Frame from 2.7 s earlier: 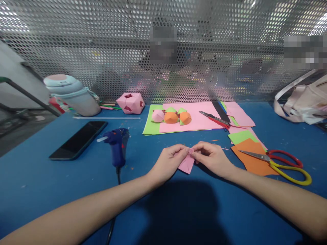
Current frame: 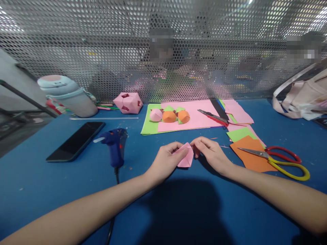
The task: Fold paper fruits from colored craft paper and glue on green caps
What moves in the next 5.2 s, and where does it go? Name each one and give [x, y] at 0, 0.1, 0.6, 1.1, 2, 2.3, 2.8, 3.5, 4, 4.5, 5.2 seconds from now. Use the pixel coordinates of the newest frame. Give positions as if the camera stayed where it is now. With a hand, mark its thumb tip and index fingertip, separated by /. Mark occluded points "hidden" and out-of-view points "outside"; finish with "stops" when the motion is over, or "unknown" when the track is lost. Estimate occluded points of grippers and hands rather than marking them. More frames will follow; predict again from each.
pink folded paper piece: [186, 156] [186, 156] [187, 158] [188, 161] [191, 158] [192, 153] [182, 150] [170, 131] stops
green paper square: [240, 135] [240, 135] [240, 135] [240, 135] [240, 135] [240, 135] [240, 135] [240, 135] [240, 135] [251, 117] [193, 153]
left hand: [189, 149]/[188, 154] [189, 149]/[189, 153] [187, 147]/[188, 156] [189, 150]/[191, 155] [190, 153]/[193, 152] [190, 152]/[190, 145] [180, 145]/[184, 142] [170, 132]/[168, 122] [175, 148]/[180, 142] [175, 149]/[181, 144] [190, 154]/[196, 146]
right hand: [196, 142]/[192, 149] [193, 147]/[191, 151] [193, 151]/[194, 154] [193, 149]/[191, 153] [192, 150]/[192, 153] [194, 146]/[194, 148] [207, 153]/[202, 152] [239, 142]/[234, 135] [241, 138]/[242, 136] [258, 112]/[260, 111] [203, 168]/[204, 171]

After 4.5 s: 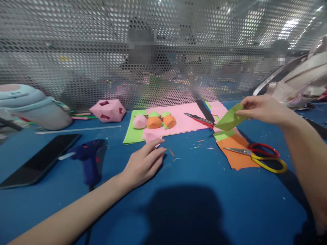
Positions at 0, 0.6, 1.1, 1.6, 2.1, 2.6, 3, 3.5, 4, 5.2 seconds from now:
green paper square: [230, 118] [172, 161] [177, 164] [178, 167] [178, 168] [186, 183] stops
left hand: [160, 157]/[166, 150] [173, 161]/[180, 151] [172, 160]/[176, 151] [172, 161]/[177, 155] [170, 155]/[177, 151] [172, 177]/[180, 166] [176, 205]/[173, 175] [173, 204]/[171, 177] outside/[183, 212] [177, 191]/[172, 172]
right hand: [237, 113]/[239, 112] [187, 174]/[189, 177] [185, 188]/[186, 178] [185, 156]/[188, 152] [187, 155]/[191, 159] [187, 171]/[183, 155] [193, 196]/[188, 163] [196, 193]/[193, 161] outside/[197, 200] [190, 203]/[185, 166]

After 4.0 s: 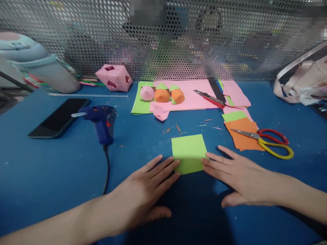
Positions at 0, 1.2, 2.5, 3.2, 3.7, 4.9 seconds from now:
green paper square: [190, 154] [190, 154] [190, 155] [193, 142] [200, 148] [195, 145]
left hand: [171, 213]/[186, 176] [181, 160]/[177, 143] [189, 149]/[190, 134] [189, 132]/[186, 136] [191, 137]/[196, 138] [182, 135]/[186, 128]
right hand: [219, 209]/[199, 169] [192, 170]/[190, 140] [202, 139]/[202, 140] [202, 130]/[202, 129] [202, 129]/[203, 132] [204, 150]/[195, 148]

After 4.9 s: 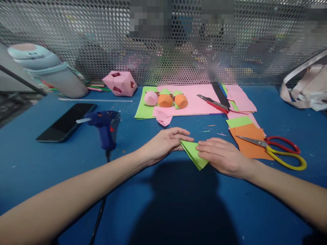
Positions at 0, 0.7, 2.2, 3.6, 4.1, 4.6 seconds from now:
left hand: [185, 143]/[189, 135] [185, 144]/[189, 136] [186, 142]/[189, 136] [194, 164]/[196, 157] [186, 145]/[190, 143] [187, 145]/[190, 144]
right hand: [208, 159]/[198, 156] [206, 161]/[202, 161] [207, 165]/[201, 164] [208, 168]/[201, 162] [208, 159]/[199, 150] [207, 159]/[200, 156]

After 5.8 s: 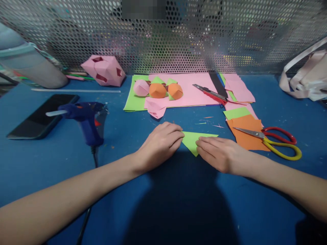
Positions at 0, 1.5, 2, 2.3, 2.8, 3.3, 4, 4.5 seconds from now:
left hand: [182, 139]/[185, 137] [205, 191]/[202, 154] [195, 169]/[190, 145] [195, 174]/[190, 148] [196, 175]/[191, 148] [206, 195]/[197, 155] [201, 178]/[191, 145] [197, 171]/[189, 142]
right hand: [202, 154]/[199, 154] [206, 154]/[197, 152] [207, 155]/[198, 152] [205, 155]/[198, 153] [206, 156]/[199, 155] [206, 156]/[197, 153] [205, 157]/[197, 152] [199, 153]/[196, 135]

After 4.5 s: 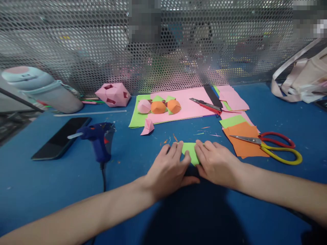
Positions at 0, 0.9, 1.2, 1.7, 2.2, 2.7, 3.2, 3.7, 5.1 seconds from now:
green paper square: [192, 151] [196, 152] [191, 144] [191, 149] [194, 151] [195, 150] [195, 152] [193, 159] [191, 159]
left hand: [198, 181]/[188, 153] [183, 150]/[186, 149] [178, 146]/[176, 151] [185, 149]/[182, 138] [184, 145]/[182, 140] [179, 146]/[180, 147] [176, 147]/[180, 151] [176, 147]/[179, 151] [174, 146]/[176, 150]
right hand: [198, 163]/[195, 146] [207, 147]/[206, 129] [205, 138]/[204, 126] [205, 148]/[197, 133] [207, 147]/[198, 137] [206, 146]/[203, 140] [204, 147]/[197, 140] [203, 159]/[192, 155] [202, 170]/[193, 169]

